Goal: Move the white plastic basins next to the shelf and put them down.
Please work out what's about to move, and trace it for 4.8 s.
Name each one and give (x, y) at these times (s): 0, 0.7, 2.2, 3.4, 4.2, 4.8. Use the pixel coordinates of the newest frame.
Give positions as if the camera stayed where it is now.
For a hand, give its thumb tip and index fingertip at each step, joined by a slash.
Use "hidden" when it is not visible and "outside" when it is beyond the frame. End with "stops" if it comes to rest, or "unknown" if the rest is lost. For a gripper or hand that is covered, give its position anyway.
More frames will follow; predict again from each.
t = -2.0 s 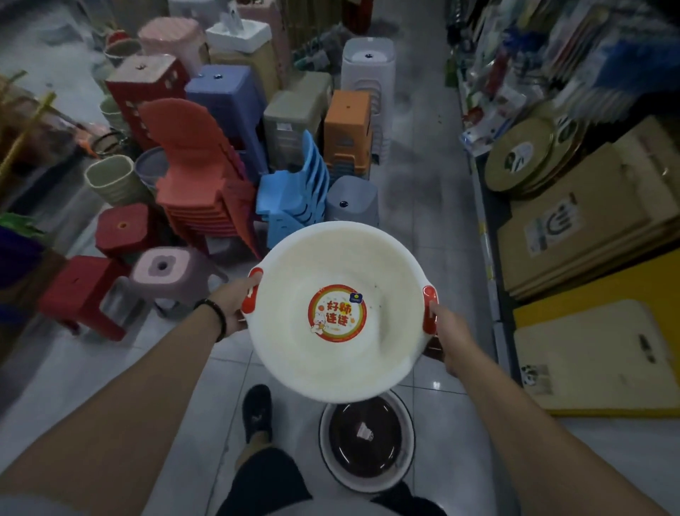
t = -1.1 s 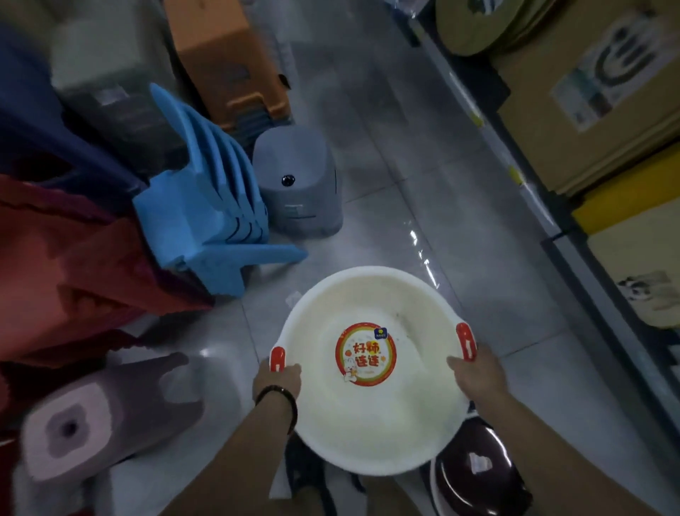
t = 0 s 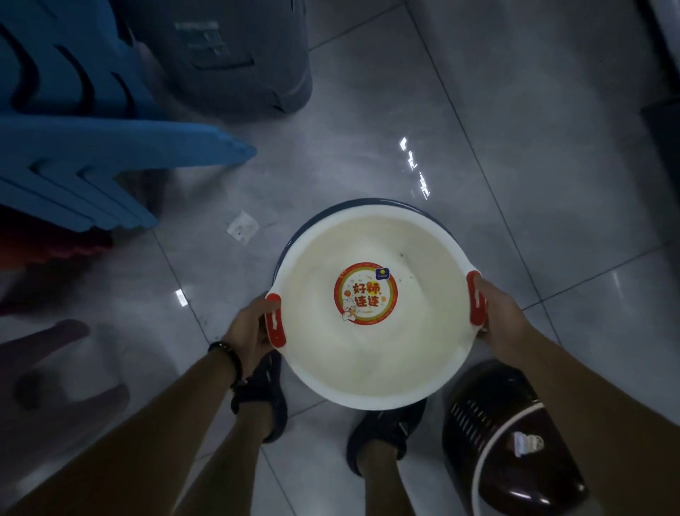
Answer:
white plastic basin stack with red handles: (374, 305) (514, 228) hidden hidden outside outside
left hand: (279, 304)/(288, 300) (193, 224)/(249, 219) unknown
right hand: (472, 276)/(460, 290) outside unknown

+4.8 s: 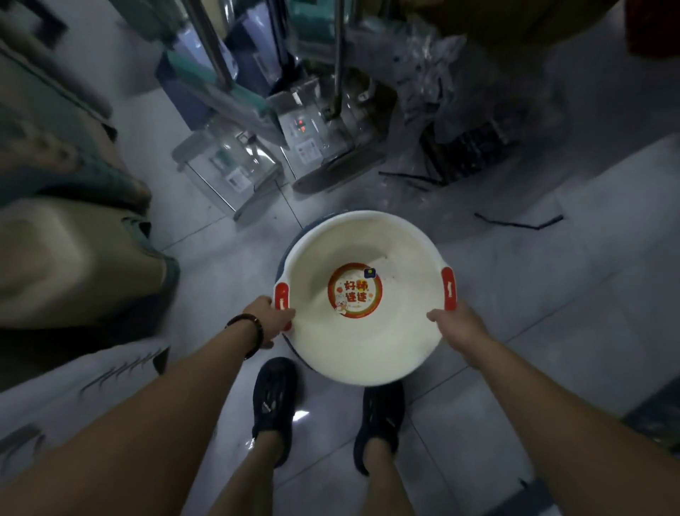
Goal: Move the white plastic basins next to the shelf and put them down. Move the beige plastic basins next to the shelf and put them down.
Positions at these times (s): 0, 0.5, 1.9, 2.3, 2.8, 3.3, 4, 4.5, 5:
white plastic basin stack with red handles: (362, 297) (360, 282) stops
left hand: (294, 313)/(276, 307) (78, 440)/(98, 420) unknown
right hand: (430, 316)/(431, 303) (202, 403)/(228, 404) unknown

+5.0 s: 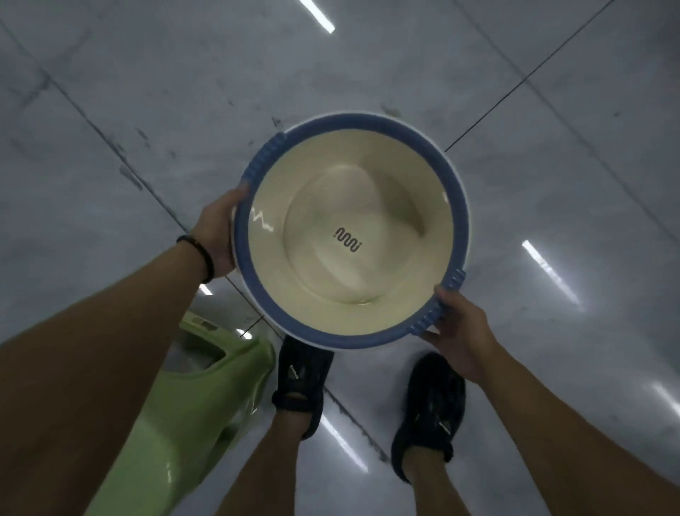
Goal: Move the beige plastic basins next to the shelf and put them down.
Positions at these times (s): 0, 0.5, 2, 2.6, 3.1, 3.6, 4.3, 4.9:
beige plastic basin stack with blue rim: (351, 231) (380, 229) hidden hidden hidden hidden hidden hidden
left hand: (252, 187)/(272, 202) (273, 165)/(297, 187) unknown
right hand: (428, 289)/(420, 288) (502, 271)/(469, 270) unknown

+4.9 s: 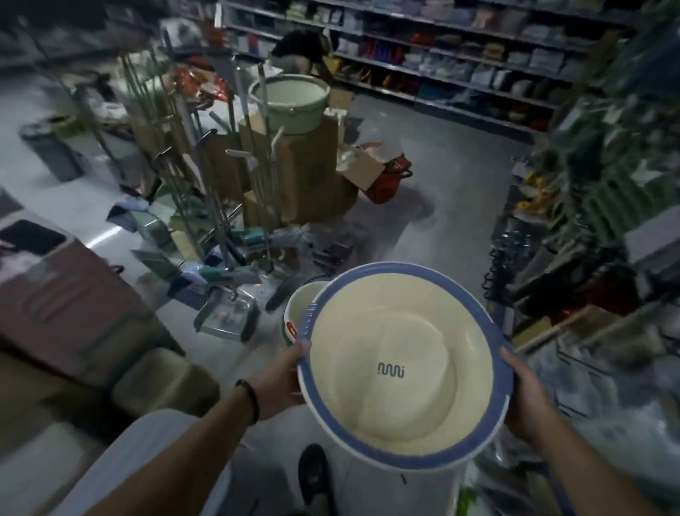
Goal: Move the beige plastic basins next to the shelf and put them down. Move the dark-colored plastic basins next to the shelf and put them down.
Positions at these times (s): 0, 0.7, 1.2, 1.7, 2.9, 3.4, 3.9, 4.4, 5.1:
beige plastic basin stack with blue rim: (403, 365) (357, 266) (328, 285) (325, 286) hidden hidden hidden hidden hidden
left hand: (316, 348)/(327, 361) (324, 289)/(321, 304) (308, 317)/(304, 327) (293, 305)/(285, 316) unknown
right hand: (504, 350)/(480, 353) (385, 254)/(386, 272) (356, 286)/(354, 288) (347, 273)/(350, 271) outside unknown

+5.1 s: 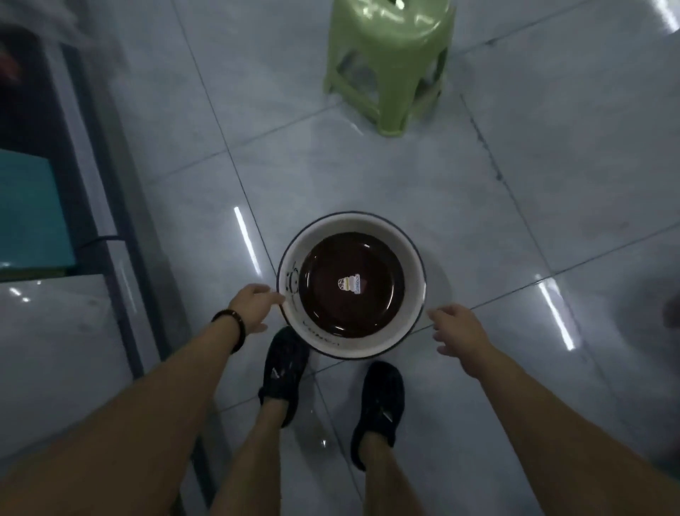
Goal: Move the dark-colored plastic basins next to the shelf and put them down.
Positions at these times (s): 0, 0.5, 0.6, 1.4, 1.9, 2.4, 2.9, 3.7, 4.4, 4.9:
dark brown panda plastic basin stack: (352, 284) (354, 285) (356, 284) outside hidden hidden hidden hidden hidden hidden
left hand: (288, 294)/(273, 290) (298, 274)/(304, 279) (300, 275)/(307, 279) outside/(543, 148) unknown
right hand: (426, 309)/(430, 321) (419, 304)/(406, 299) (419, 302)/(407, 299) outside unknown

